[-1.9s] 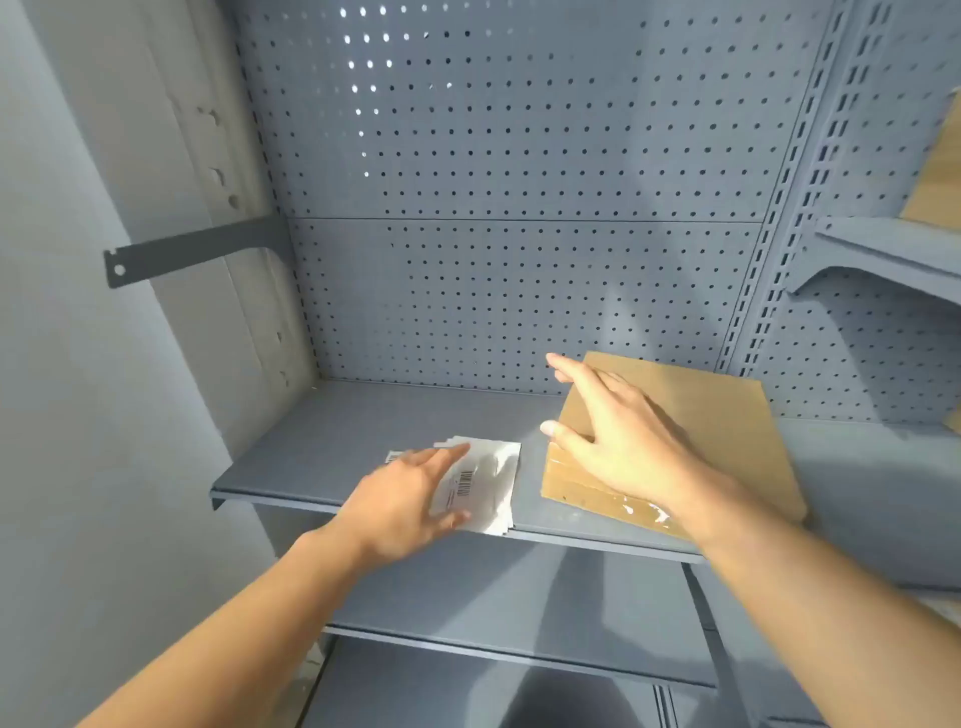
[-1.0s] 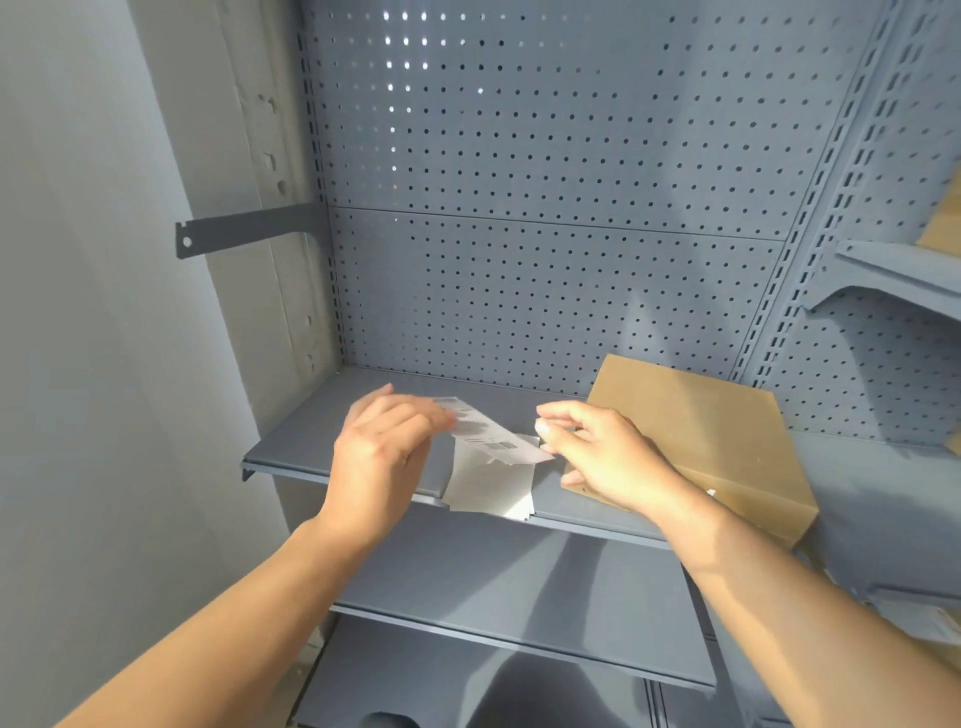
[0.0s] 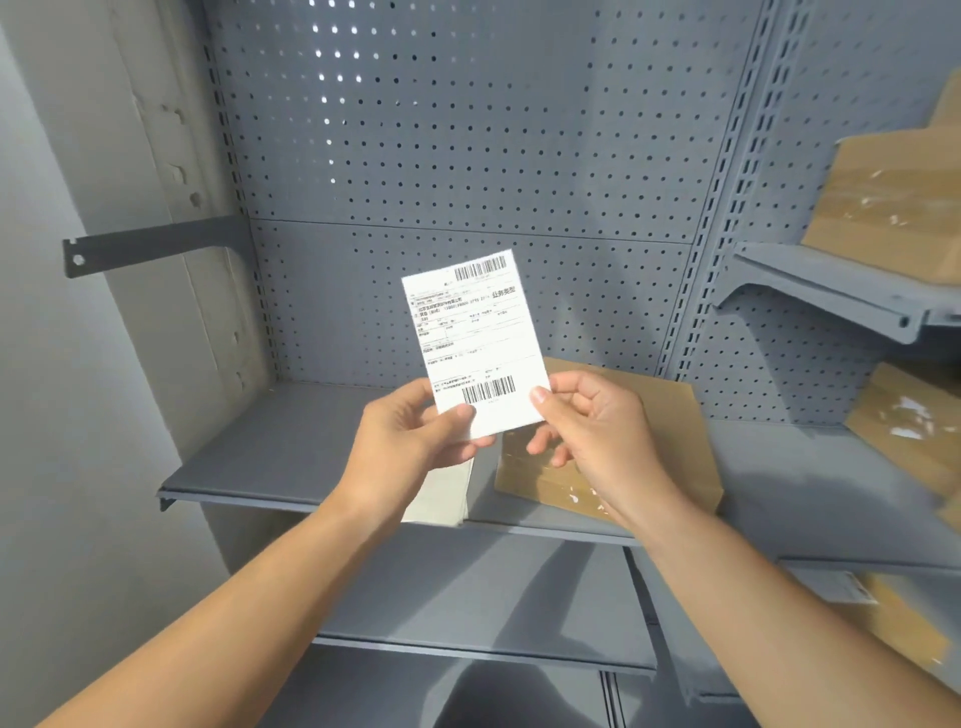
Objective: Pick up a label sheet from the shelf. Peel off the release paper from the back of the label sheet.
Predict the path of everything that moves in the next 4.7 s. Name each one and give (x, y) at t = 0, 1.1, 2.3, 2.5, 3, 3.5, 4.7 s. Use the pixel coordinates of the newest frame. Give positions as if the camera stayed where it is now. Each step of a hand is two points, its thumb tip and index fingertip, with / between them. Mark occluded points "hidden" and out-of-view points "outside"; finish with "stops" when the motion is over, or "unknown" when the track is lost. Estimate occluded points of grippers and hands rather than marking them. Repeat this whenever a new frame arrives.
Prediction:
white printed shipping label: (476, 344) (479, 343) (525, 367) (526, 368) (523, 370) (561, 422) (538, 417)
left hand: (467, 406)/(475, 385) (465, 410)/(472, 392) (512, 425)/(517, 407) (514, 427)/(517, 408) (507, 428)/(513, 411) (530, 432)/(527, 408) (472, 413)/(481, 433)
right hand: (536, 394)/(533, 395) (557, 423)/(550, 430) (576, 428)/(577, 430) (575, 426)/(579, 429) (577, 424)/(577, 426) (570, 424)/(575, 427) (601, 431)/(600, 432)

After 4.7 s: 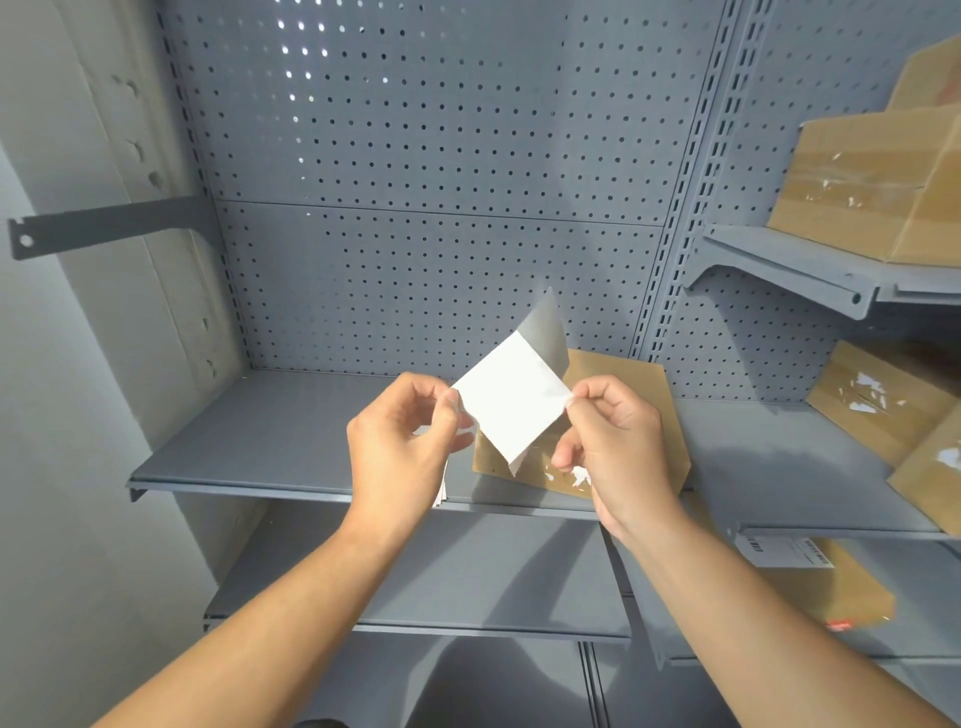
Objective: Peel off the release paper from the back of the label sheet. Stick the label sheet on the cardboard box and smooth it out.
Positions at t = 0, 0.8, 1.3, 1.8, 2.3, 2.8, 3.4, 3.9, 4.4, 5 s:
white printed shipping label: (510, 396) (467, 398) (450, 399) (406, 376) (642, 346) (702, 360) (699, 374) (649, 349) (595, 361) (587, 373)
translucent release paper: (547, 336) (571, 379) (575, 376) (692, 348) (761, 358) (795, 393) (800, 416) (797, 418) stops
left hand: (446, 394)/(454, 413) (393, 416)/(400, 422) (362, 416)/(361, 398) (328, 422)/(349, 405) (574, 360)/(593, 352) (644, 372)/(663, 365) (631, 368)/(655, 360) (581, 360)/(603, 352) (537, 379)/(563, 383) (523, 391)/(529, 352)
right hand: (572, 409)/(571, 410) (649, 380)/(640, 378) (639, 370)/(656, 368) (748, 382)/(769, 384) (816, 390)/(830, 394) (830, 411)/(835, 412) (853, 427)/(852, 414) (794, 361)/(788, 335) (621, 340)/(593, 361) (609, 369)/(595, 360)

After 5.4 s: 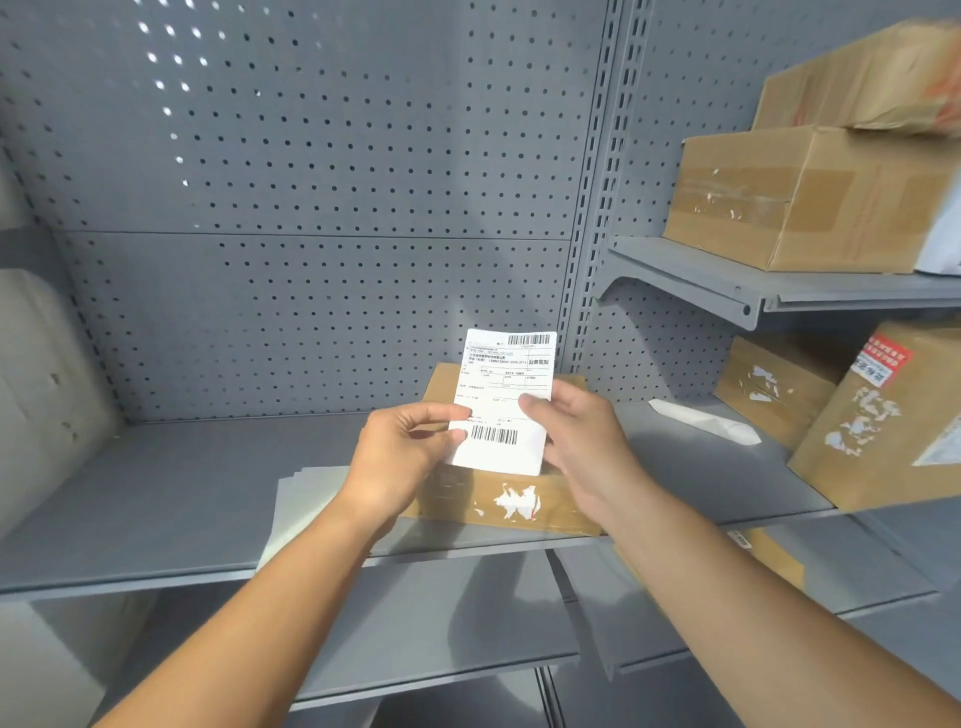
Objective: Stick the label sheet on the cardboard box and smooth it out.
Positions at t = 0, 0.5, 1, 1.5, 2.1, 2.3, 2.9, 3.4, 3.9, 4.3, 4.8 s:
white printed shipping label: (503, 401) (514, 377) (508, 406) (503, 414) (504, 414) (503, 412) (501, 421) (499, 429) stops
left hand: (459, 434)/(467, 418) (475, 414)/(479, 389) (471, 434)/(479, 416) (466, 445)/(472, 429) (459, 440)/(472, 423) (455, 440)/(471, 433) (459, 442)/(457, 416) (471, 447)/(449, 406) (457, 432)/(462, 406) (490, 436)/(457, 402) (448, 435)/(465, 404)
right hand: (522, 404)/(511, 387) (535, 422)/(539, 384) (532, 434)/(540, 402) (532, 441)/(537, 414) (531, 443)/(535, 418) (531, 443)/(534, 417) (530, 446)/(528, 417) (506, 440)/(541, 417) (544, 435)/(544, 426) (508, 437)/(540, 420) (551, 438)/(539, 426)

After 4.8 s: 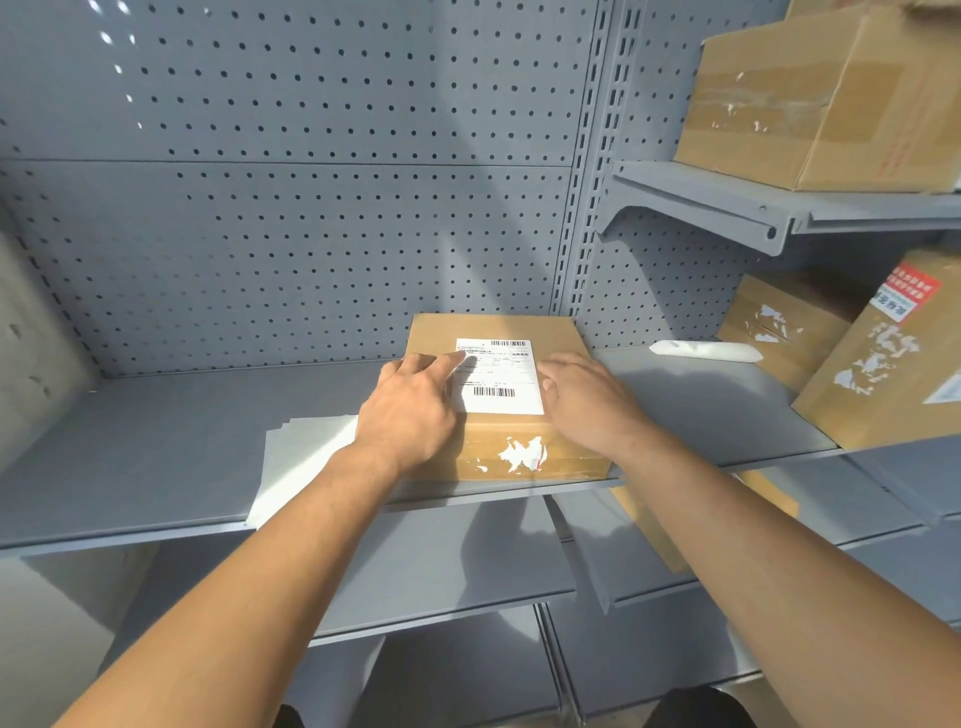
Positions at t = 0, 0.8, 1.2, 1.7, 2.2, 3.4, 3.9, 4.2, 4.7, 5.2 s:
left hand: (442, 380)/(459, 348) (459, 354)/(441, 332) (493, 368)/(445, 324) (449, 353)/(446, 324) (490, 350)/(439, 307) (454, 344)/(448, 315) (491, 332)/(438, 318) (460, 326)/(435, 317) (484, 331)/(459, 307) (455, 332)/(464, 318)
right hand: (550, 382)/(537, 370) (549, 365)/(540, 357) (490, 370)/(527, 352) (542, 356)/(552, 334) (493, 352)/(561, 329) (537, 350)/(547, 354) (494, 335)/(552, 325) (532, 330)/(550, 330) (487, 339)/(538, 319) (520, 335)/(560, 335)

